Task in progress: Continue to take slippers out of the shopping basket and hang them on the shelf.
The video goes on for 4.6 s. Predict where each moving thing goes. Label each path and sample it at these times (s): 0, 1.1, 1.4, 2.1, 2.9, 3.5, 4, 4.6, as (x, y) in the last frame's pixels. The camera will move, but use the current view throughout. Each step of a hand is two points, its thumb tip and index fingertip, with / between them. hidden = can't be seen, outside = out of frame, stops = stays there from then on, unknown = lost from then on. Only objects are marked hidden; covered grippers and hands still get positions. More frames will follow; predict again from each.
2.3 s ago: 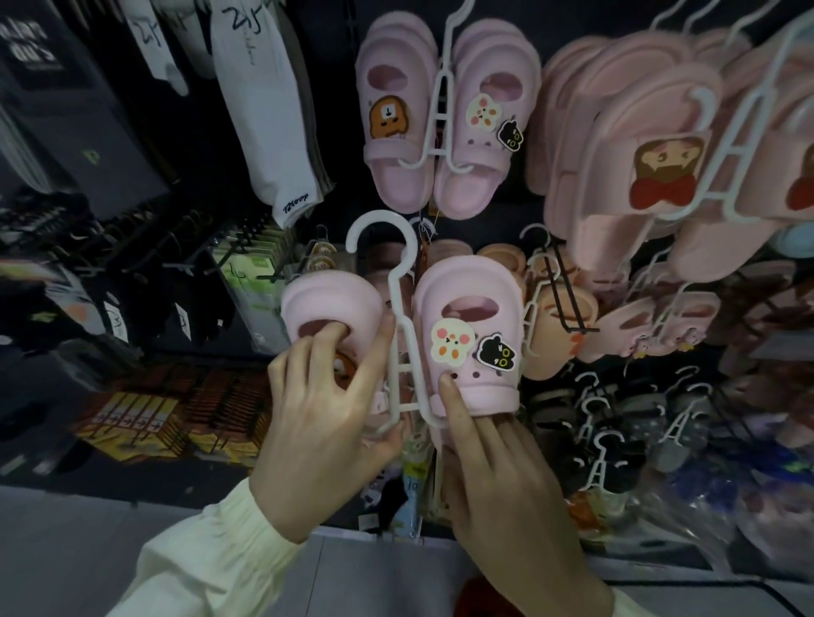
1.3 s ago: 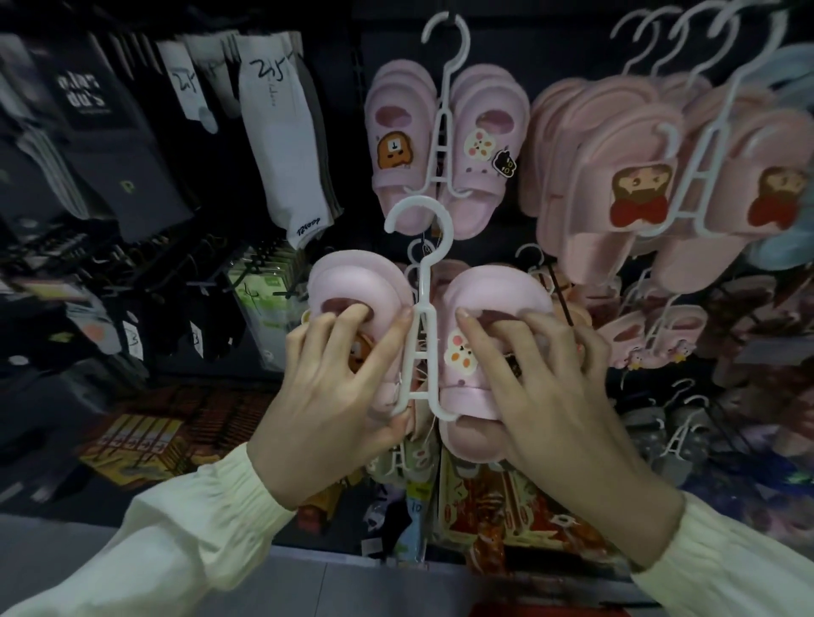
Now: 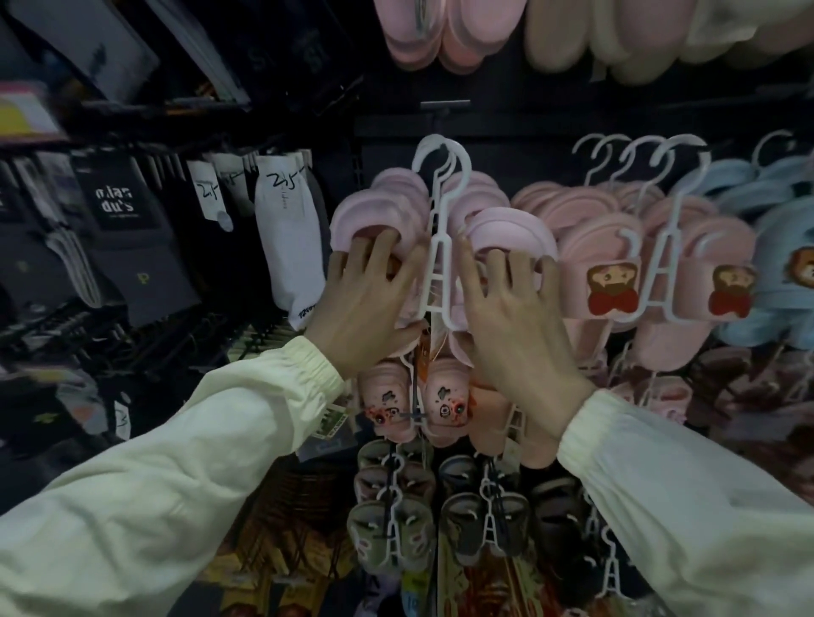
left hand: (414, 324)/(410, 241) (427, 296)/(408, 225) (426, 295)/(409, 235) (451, 372)/(442, 305) (668, 529)/(650, 454) outside/(781, 546) outside outside
right hand: (484, 319)/(481, 236) (484, 298)/(470, 232) (497, 309)/(476, 245) (488, 398)/(484, 320) (685, 561)/(681, 464) outside outside outside

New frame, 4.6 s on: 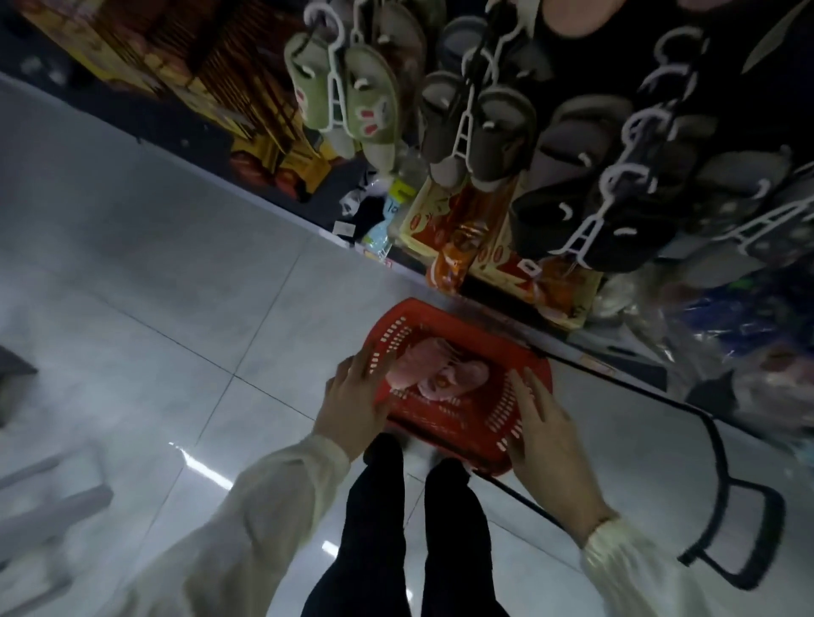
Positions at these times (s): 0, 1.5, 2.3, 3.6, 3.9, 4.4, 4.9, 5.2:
pink slipper with bear charm: (455, 379) (455, 379) (464, 391) (445, 404) (449, 399) (440, 410) (484, 432) (443, 442)
pink slipper with bunny and black cat charms: (417, 363) (417, 363) (423, 363) (416, 349) (425, 338) (425, 334) (462, 301) (459, 274)
white plastic slipper hanger: (448, 364) (448, 364) (449, 369) (467, 383) (479, 371) (489, 373) (568, 413) (693, 446)
left hand: (391, 395)/(393, 347) (403, 392)/(402, 387) (420, 391)/(419, 386) (409, 394)/(429, 361) (395, 399)/(423, 366) (454, 442)/(447, 386) (516, 463)/(507, 378) (484, 466)/(491, 394)

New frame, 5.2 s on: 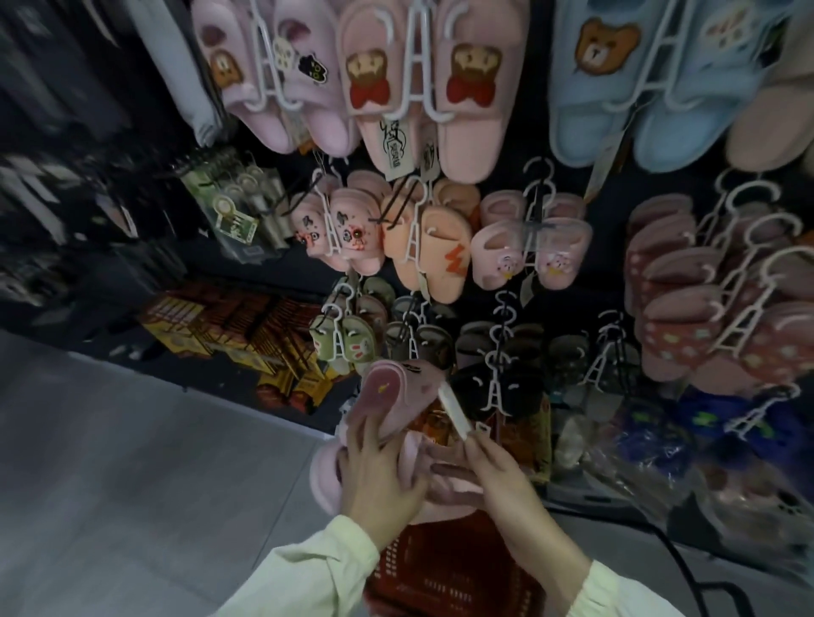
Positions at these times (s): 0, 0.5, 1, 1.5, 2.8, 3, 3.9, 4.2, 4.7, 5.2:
pink slipper with bear charm: (401, 481) (387, 464) (395, 458) (381, 465) (417, 449) (423, 460) (418, 458) (412, 460) (391, 435) (375, 418)
pink slipper with bunny and black cat charms: (397, 397) (420, 375) (457, 379) (517, 416) (514, 456) (518, 447) (522, 444) (517, 444) (477, 412) (463, 391)
white plastic slipper hanger: (460, 420) (517, 335) (531, 328) (556, 309) (546, 368) (555, 359) (551, 351) (538, 347) (520, 371) (528, 362)
left hand: (418, 480)/(417, 447) (403, 473)/(427, 439) (402, 463)/(436, 445) (376, 449)/(408, 446) (409, 417)/(440, 393) (415, 431)/(447, 356) (495, 469)/(498, 348) (495, 451)/(494, 364) (475, 418)/(461, 352) (449, 403)/(444, 318)
right hand: (464, 435)/(445, 433) (439, 367)/(479, 356) (501, 362)/(504, 342) (528, 358)/(526, 344) (519, 437)/(513, 418) (531, 430)/(520, 407) (494, 423)/(499, 391) (491, 430)/(490, 390) (488, 416)/(502, 437) (499, 400)/(516, 423)

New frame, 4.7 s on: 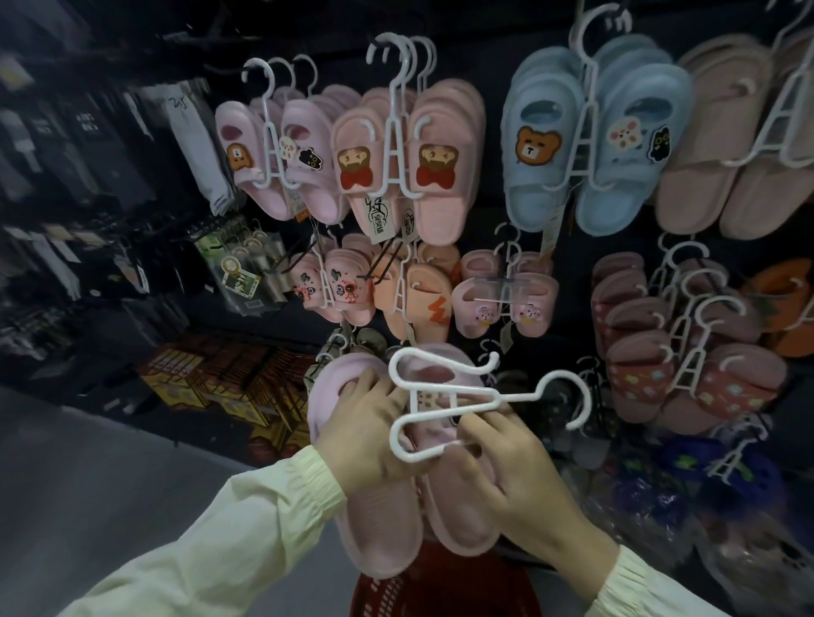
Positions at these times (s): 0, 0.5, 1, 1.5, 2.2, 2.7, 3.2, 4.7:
pink slipper with bear charm: (366, 464) (353, 449) (353, 444) (347, 446) (345, 450) (358, 446) (360, 441) (397, 474)
pink slipper with bunny and black cat charms: (448, 448) (434, 429) (434, 422) (429, 423) (427, 429) (459, 432) (456, 422) (490, 427)
white plastic slipper hanger: (468, 401) (479, 396) (475, 398) (473, 395) (465, 416) (433, 471) (437, 476) (450, 446)
left hand: (443, 450)/(432, 393) (420, 436)/(416, 362) (418, 438)/(400, 360) (414, 438)/(393, 362) (417, 452)/(400, 367) (426, 460)/(425, 368) (432, 455)/(424, 384) (455, 498)/(431, 335)
right hand: (442, 440)/(454, 457) (457, 429)/(471, 450) (462, 417)/(499, 403) (485, 393)/(482, 371) (460, 410)/(460, 405) (416, 439)/(407, 413) (424, 450)/(420, 444) (449, 405)/(446, 408)

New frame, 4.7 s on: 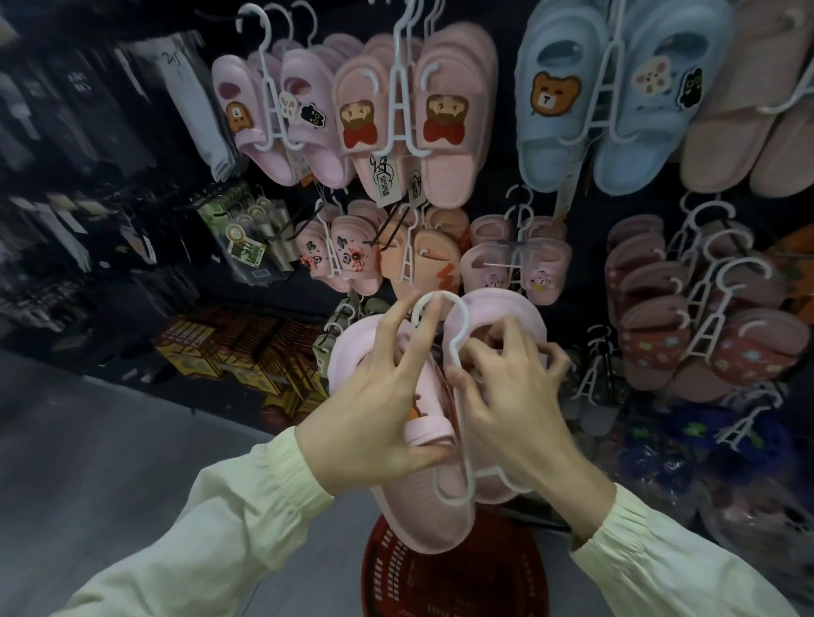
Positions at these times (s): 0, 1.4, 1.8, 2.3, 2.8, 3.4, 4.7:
pink slipper with bear charm: (404, 433) (382, 433) (368, 421) (307, 369) (226, 289) (184, 219) (216, 125)
pink slipper with bunny and black cat charms: (499, 388) (483, 378) (466, 366) (413, 358) (309, 274) (257, 212) (276, 127)
white plastic slipper hanger: (458, 407) (432, 414) (422, 401) (362, 352) (268, 270) (211, 201) (240, 108)
left hand: (463, 457)/(438, 293) (408, 484)/(430, 372) (394, 486)/(420, 373) (359, 428)/(355, 332) (274, 340)/(254, 250) (224, 268)/(198, 181) (247, 176)/(219, 80)
right hand: (456, 367)/(454, 371) (478, 321)/(445, 317) (464, 305)/(454, 295) (424, 348)/(378, 325) (320, 293)/(292, 253) (235, 255)/(253, 193) (254, 164)/(267, 95)

